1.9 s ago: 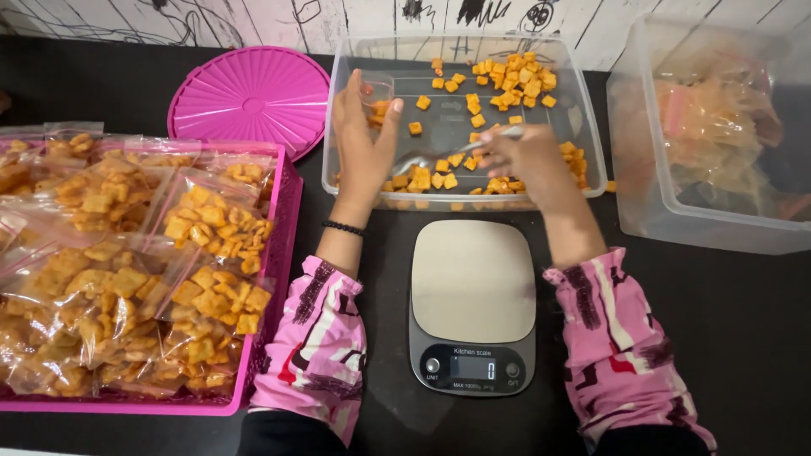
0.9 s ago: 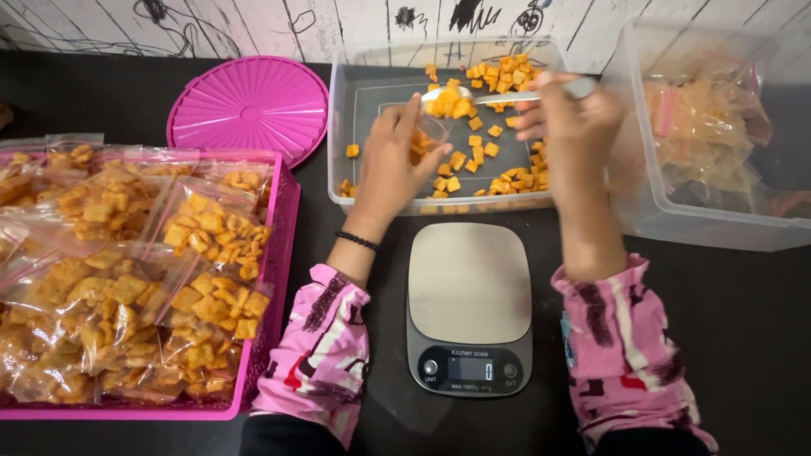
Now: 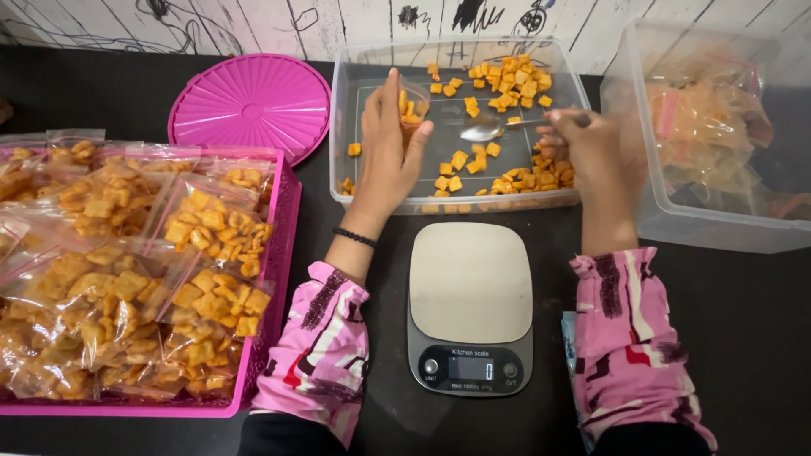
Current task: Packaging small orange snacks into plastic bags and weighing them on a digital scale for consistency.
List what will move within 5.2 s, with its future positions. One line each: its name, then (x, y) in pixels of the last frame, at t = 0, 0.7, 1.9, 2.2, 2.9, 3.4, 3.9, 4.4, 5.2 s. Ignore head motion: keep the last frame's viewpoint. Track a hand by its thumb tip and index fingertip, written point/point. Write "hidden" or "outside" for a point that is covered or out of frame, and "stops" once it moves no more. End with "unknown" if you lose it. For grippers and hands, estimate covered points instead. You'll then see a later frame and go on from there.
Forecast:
metal spoon: (517, 125) (531, 106) hidden hidden hidden hidden hidden hidden hidden
small clear zip bag: (411, 108) (418, 129) (463, 142) (487, 200) (476, 255) (474, 270) stops
left hand: (426, 122)/(393, 72) (438, 138)/(405, 93) (498, 146)/(458, 97) (487, 178)/(480, 155) (465, 228)/(462, 217) (371, 217)/(367, 211) (362, 226)/(363, 218) (367, 231)/(370, 223) (374, 236)/(379, 227)
right hand: (551, 114)/(550, 114) (582, 78)/(566, 91) (465, 207)/(468, 138) (470, 243)/(464, 199) (489, 225)/(489, 223) (528, 213)/(534, 213) (566, 221)/(562, 214) (521, 233)/(523, 222) (507, 240)/(509, 227)

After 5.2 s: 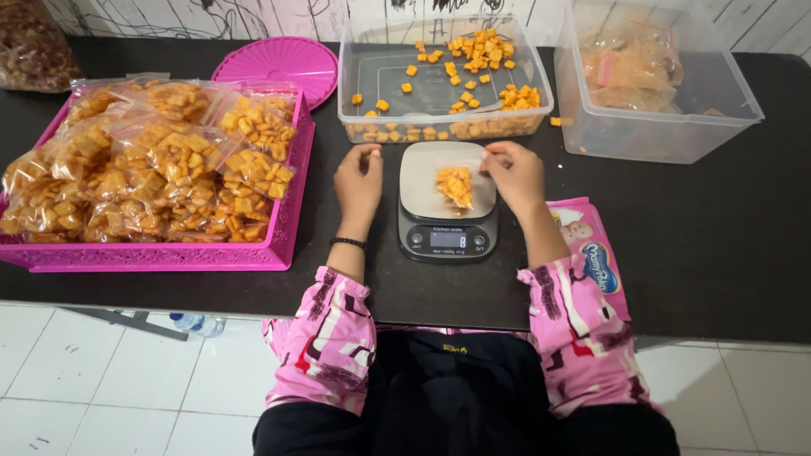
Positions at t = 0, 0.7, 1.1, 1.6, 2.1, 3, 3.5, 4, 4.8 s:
small clear zip bag: (456, 184) (452, 167) (456, 161) (447, 148) (268, 145) (41, 189) outside outside hidden
left hand: (375, 154)/(379, 148) (455, 150)/(452, 132) (456, 138)/(454, 130) (420, 136)/(414, 130) (229, 137)/(223, 135) (25, 186)/(32, 199) (73, 152)/(53, 147) (416, 85)/(406, 67) (455, 116)/(441, 108)
right hand: (481, 159)/(483, 151) (462, 135)/(467, 111) (462, 135)/(474, 105) (463, 120)/(479, 92) (453, 126)/(459, 103) (349, 123)/(346, 115) (367, 114)/(362, 107) (498, 87)/(494, 79) (672, 81)/(679, 79)

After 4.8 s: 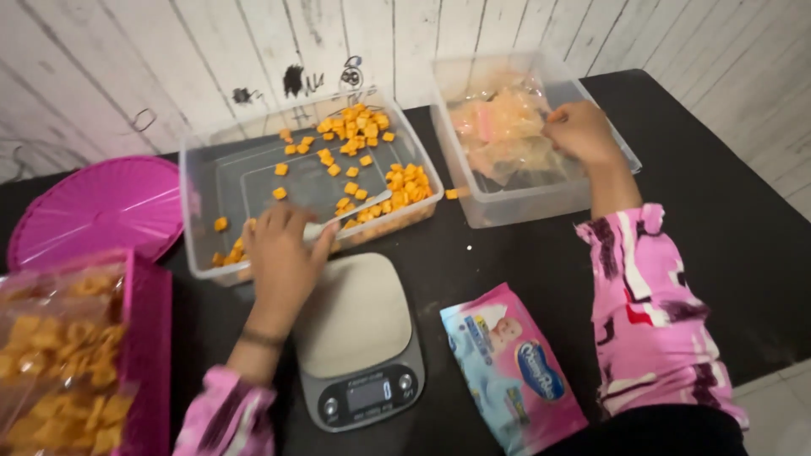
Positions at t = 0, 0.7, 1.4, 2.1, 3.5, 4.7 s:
small clear zip bag: hidden (505, 160) (418, 120) (327, 175) (311, 168) (311, 172)
spare empty clear zip bag: hidden hidden (453, 125) (440, 138) (520, 167) (520, 167)
left hand: (334, 229)/(316, 222) (346, 246)/(337, 236) (415, 188)/(388, 142) (282, 164)/(311, 147) (320, 188)/(311, 171) (291, 171)/(282, 169)
right hand: (544, 130)/(549, 125) (506, 155)/(508, 144) (461, 101)/(450, 76) (462, 122)/(466, 96) (308, 169)/(318, 172) (337, 168)/(328, 156)

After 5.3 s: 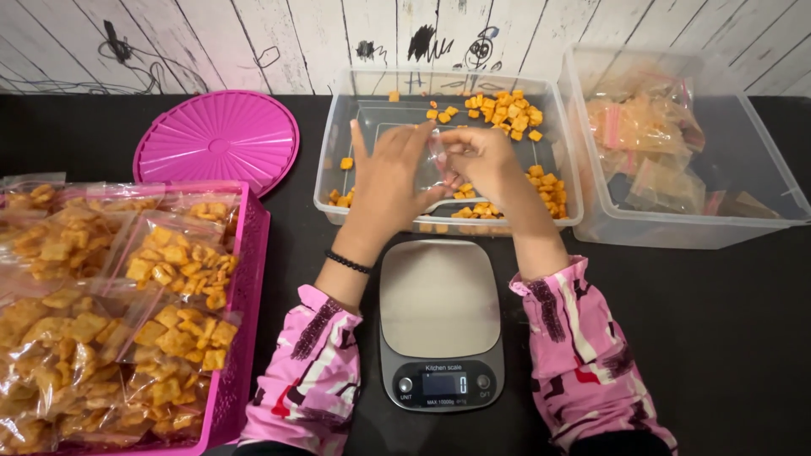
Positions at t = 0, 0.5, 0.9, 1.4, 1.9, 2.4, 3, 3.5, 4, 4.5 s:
metal spoon: (456, 200) (447, 201) (457, 167) (523, 101) (460, 175) (448, 177) (456, 148) (448, 116) (406, 172) (408, 185)
small clear zip bag: (435, 155) (370, 143) (367, 144) (373, 144) (377, 145) (380, 149) (390, 158) (371, 144) (337, 132) (315, 129)
left hand: (440, 196)/(433, 125) (392, 156)/(368, 134) (388, 152)/(356, 138) (400, 161)/(359, 130) (395, 159)/(364, 129) (406, 170)/(368, 131) (410, 185)/(386, 136) (386, 150)/(367, 123) (353, 127)/(337, 111) (335, 120)/(317, 104)
right hand: (446, 161)/(435, 139) (488, 195)/(493, 194) (500, 162)/(497, 162) (547, 118)/(548, 117) (476, 177)/(469, 168) (490, 163)/(482, 165) (507, 144)/(492, 138) (511, 121)/(491, 108) (450, 172)/(438, 164) (449, 169)/(442, 172)

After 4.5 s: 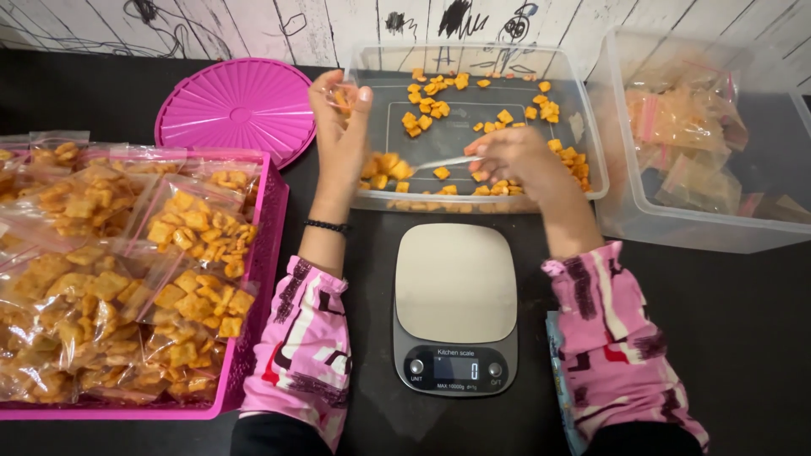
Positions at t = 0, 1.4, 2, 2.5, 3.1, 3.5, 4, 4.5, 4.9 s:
metal spoon: (437, 163) (486, 132) (464, 166) (503, 115) (489, 90) (480, 163) (460, 169) (439, 176) (421, 181)
small clear zip bag: (342, 101) (387, 134) (364, 123) (405, 143) (402, 131) (393, 137) (439, 140) (459, 224) (461, 249)
left hand: (364, 93)/(345, 74) (417, 146)/(384, 108) (387, 116)/(363, 90) (423, 153)/(408, 111) (418, 141)/(404, 110) (403, 125)/(406, 88) (483, 154)/(420, 94) (471, 195)/(466, 181) (426, 214)/(421, 198)
right hand: (474, 152)/(466, 154) (529, 125)/(520, 122) (500, 144)/(495, 145) (548, 88)/(542, 88) (550, 75)/(536, 72) (516, 135)/(510, 143) (413, 184)/(423, 122) (483, 196)/(470, 182) (471, 224)/(472, 214)

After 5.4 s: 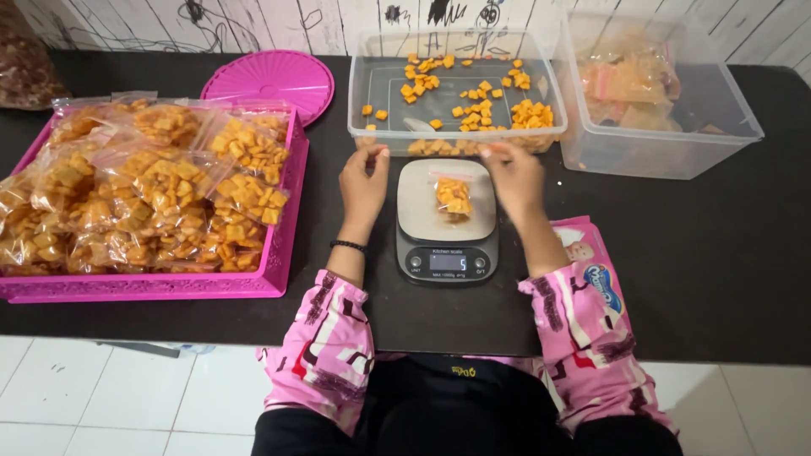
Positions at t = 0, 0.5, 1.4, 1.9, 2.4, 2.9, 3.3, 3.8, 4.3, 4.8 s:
small clear zip bag: (452, 196) (452, 196) (453, 194) (450, 172) (404, 161) (116, 158) (115, 135) hidden hidden hidden
left hand: (384, 153)/(384, 149) (363, 165)/(366, 159) (438, 167)/(420, 148) (440, 148)/(429, 127) (383, 145)/(382, 140) (62, 135)/(64, 144) (98, 131)/(91, 129) (170, 73)/(129, 64) (458, 98)/(442, 87) (422, 80)/(413, 74)
right hand: (485, 154)/(488, 147) (525, 166)/(525, 164) (524, 167)/(524, 162) (472, 154)/(471, 154) (433, 133)/(432, 130) (451, 125)/(446, 122) (445, 129)/(441, 124) (460, 125)/(455, 122) (543, 106)/(540, 102) (676, 74)/(675, 74)

